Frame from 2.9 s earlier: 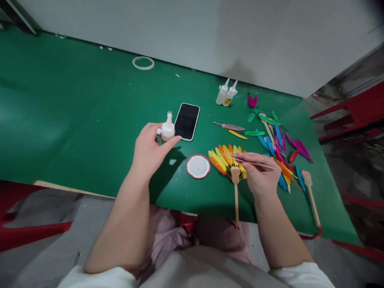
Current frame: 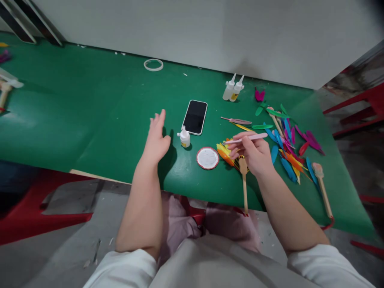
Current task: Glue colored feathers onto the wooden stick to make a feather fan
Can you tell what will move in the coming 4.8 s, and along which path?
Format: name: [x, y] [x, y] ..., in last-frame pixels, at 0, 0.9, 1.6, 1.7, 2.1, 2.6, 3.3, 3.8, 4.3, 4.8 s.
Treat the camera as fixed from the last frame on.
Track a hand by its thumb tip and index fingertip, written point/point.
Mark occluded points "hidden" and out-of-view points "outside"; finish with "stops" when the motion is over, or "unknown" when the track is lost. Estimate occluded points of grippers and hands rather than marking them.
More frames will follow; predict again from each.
pink tweezers: [248, 138] [236, 148] [235, 151] [235, 150] [234, 149] [228, 156] [226, 155] [226, 155] [226, 155] [239, 146]
left hand: [167, 139]/[166, 110] [189, 147]/[178, 116] [189, 147]/[177, 117] [188, 146]/[176, 116] [189, 146]/[179, 119] [188, 146]/[178, 118] [186, 144]/[177, 118] [187, 144]/[177, 119] [187, 144]/[178, 120] [188, 145]/[184, 126]
right hand: [242, 138]/[234, 139] [224, 147]/[221, 148] [224, 149]/[220, 145] [225, 148]/[221, 145] [225, 149]/[221, 149] [220, 156]/[215, 155] [219, 156]/[215, 156] [219, 156]/[215, 155] [219, 156]/[215, 156] [231, 146]/[229, 146]

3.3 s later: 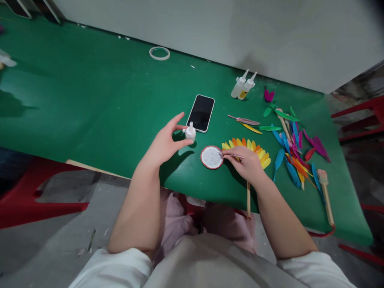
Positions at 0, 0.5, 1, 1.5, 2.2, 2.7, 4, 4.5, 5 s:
white glue bottle with yellow label: [190, 133] [190, 133] [190, 133] [191, 134] [194, 124] [214, 89] [215, 126] stops
pink tweezers: [233, 156] [232, 156] [232, 156] [249, 147] [283, 139] [281, 138] [272, 148] stops
left hand: [192, 142]/[183, 113] [192, 142]/[184, 114] [192, 142]/[185, 115] [193, 143]/[190, 122] [200, 135]/[193, 127] [201, 70]/[207, 86] [199, 101]/[215, 121] stops
right hand: [225, 157]/[220, 156] [225, 156]/[220, 155] [224, 156]/[220, 156] [240, 148]/[237, 147] [284, 136]/[277, 134] [282, 137]/[274, 134] [261, 146]/[260, 142] stops

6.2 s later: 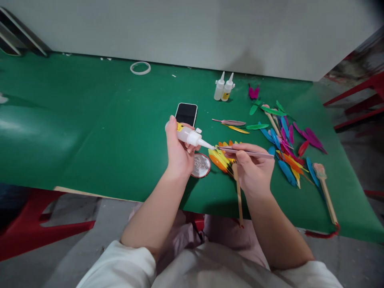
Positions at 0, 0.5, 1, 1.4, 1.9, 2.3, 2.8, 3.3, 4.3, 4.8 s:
white glue bottle with yellow label: [191, 137] [191, 137] [191, 137] [192, 137] [191, 137] [195, 137] [194, 131] [187, 121] [179, 109] [178, 114]
pink tweezers: [247, 152] [245, 153] [246, 153] [245, 153] [247, 152] [248, 152] [249, 152] [250, 151] [237, 159] [235, 159]
left hand: [168, 113]/[190, 132] [170, 114]/[190, 132] [167, 112]/[190, 132] [170, 113]/[190, 131] [171, 113]/[190, 131] [178, 113]/[195, 133] [176, 110]/[194, 129] [169, 106]/[187, 118] [187, 122]/[172, 100] [185, 126]/[176, 106]
right hand: [236, 151]/[235, 147] [234, 152]/[233, 148] [236, 152]/[235, 147] [235, 152]/[233, 148] [237, 151]/[236, 147] [238, 150]/[237, 147] [239, 151]/[238, 147] [240, 149]/[239, 146] [228, 159]/[224, 160] [228, 159]/[224, 160]

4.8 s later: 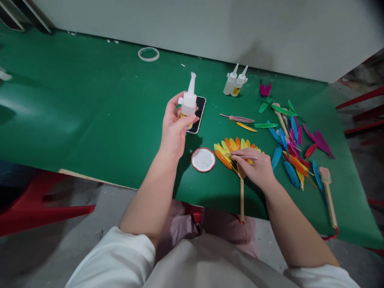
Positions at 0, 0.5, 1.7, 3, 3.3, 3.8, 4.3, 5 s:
white glue bottle with yellow label: [189, 105] [183, 109] [219, 134] [218, 134] [217, 133] stops
left hand: [195, 118]/[188, 96] [201, 119]/[195, 101] [224, 145]/[220, 143] [223, 145]/[218, 143] [222, 144]/[217, 141] [220, 142]/[217, 138] stops

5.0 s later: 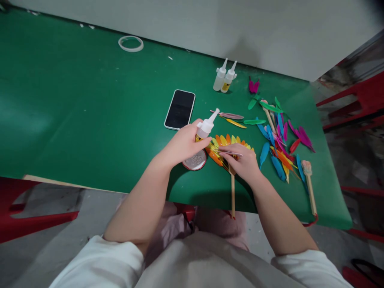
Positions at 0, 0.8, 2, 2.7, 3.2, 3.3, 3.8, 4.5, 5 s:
white glue bottle with yellow label: [205, 129] [212, 136] [210, 133] [214, 137] [213, 138] [213, 138] [213, 138] [202, 124] [171, 110]
pink tweezers: [230, 152] [231, 153] [232, 153] [232, 153] [232, 153] [233, 153] [246, 151] [250, 147] [265, 143]
left hand: [210, 139]/[206, 135] [219, 145]/[211, 147] [217, 143]/[210, 143] [220, 146]/[214, 145] [219, 147]/[213, 146] [220, 147]/[213, 147] [219, 147]/[212, 147] [215, 135]/[210, 130] [196, 122]/[185, 111]
right hand: [221, 154]/[216, 151] [222, 153]/[217, 151] [223, 154]/[218, 152] [223, 154]/[218, 152] [222, 153]/[218, 152] [222, 153]/[219, 152] [235, 148]/[233, 152] [239, 144]/[236, 147] [255, 138]/[253, 139]

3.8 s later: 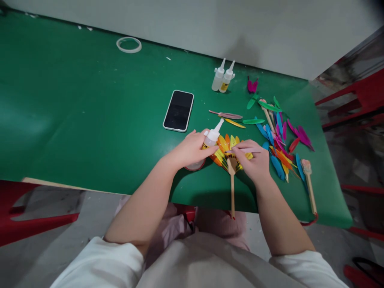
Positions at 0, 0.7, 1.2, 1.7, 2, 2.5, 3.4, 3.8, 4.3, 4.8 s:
white glue bottle with yellow label: [212, 138] [201, 125] [169, 111] [159, 106] [156, 102] [151, 100] [154, 100] [154, 100] [154, 99] [157, 99]
pink tweezers: [245, 150] [248, 147] [264, 143] [226, 142] [215, 151] [218, 153] [220, 148] [216, 151] [213, 155] [212, 154]
left hand: [218, 147]/[211, 147] [213, 135]/[208, 130] [194, 122]/[183, 111] [184, 119]/[170, 108] [182, 110]/[171, 100] [174, 102]/[167, 99] [176, 105]/[169, 100] stops
right hand: [234, 148]/[232, 152] [238, 144]/[235, 146] [254, 138]/[251, 138] [217, 140]/[213, 134] [205, 154]/[200, 151] [206, 155]/[202, 154] [210, 149]/[205, 149] [208, 153]/[204, 153] stops

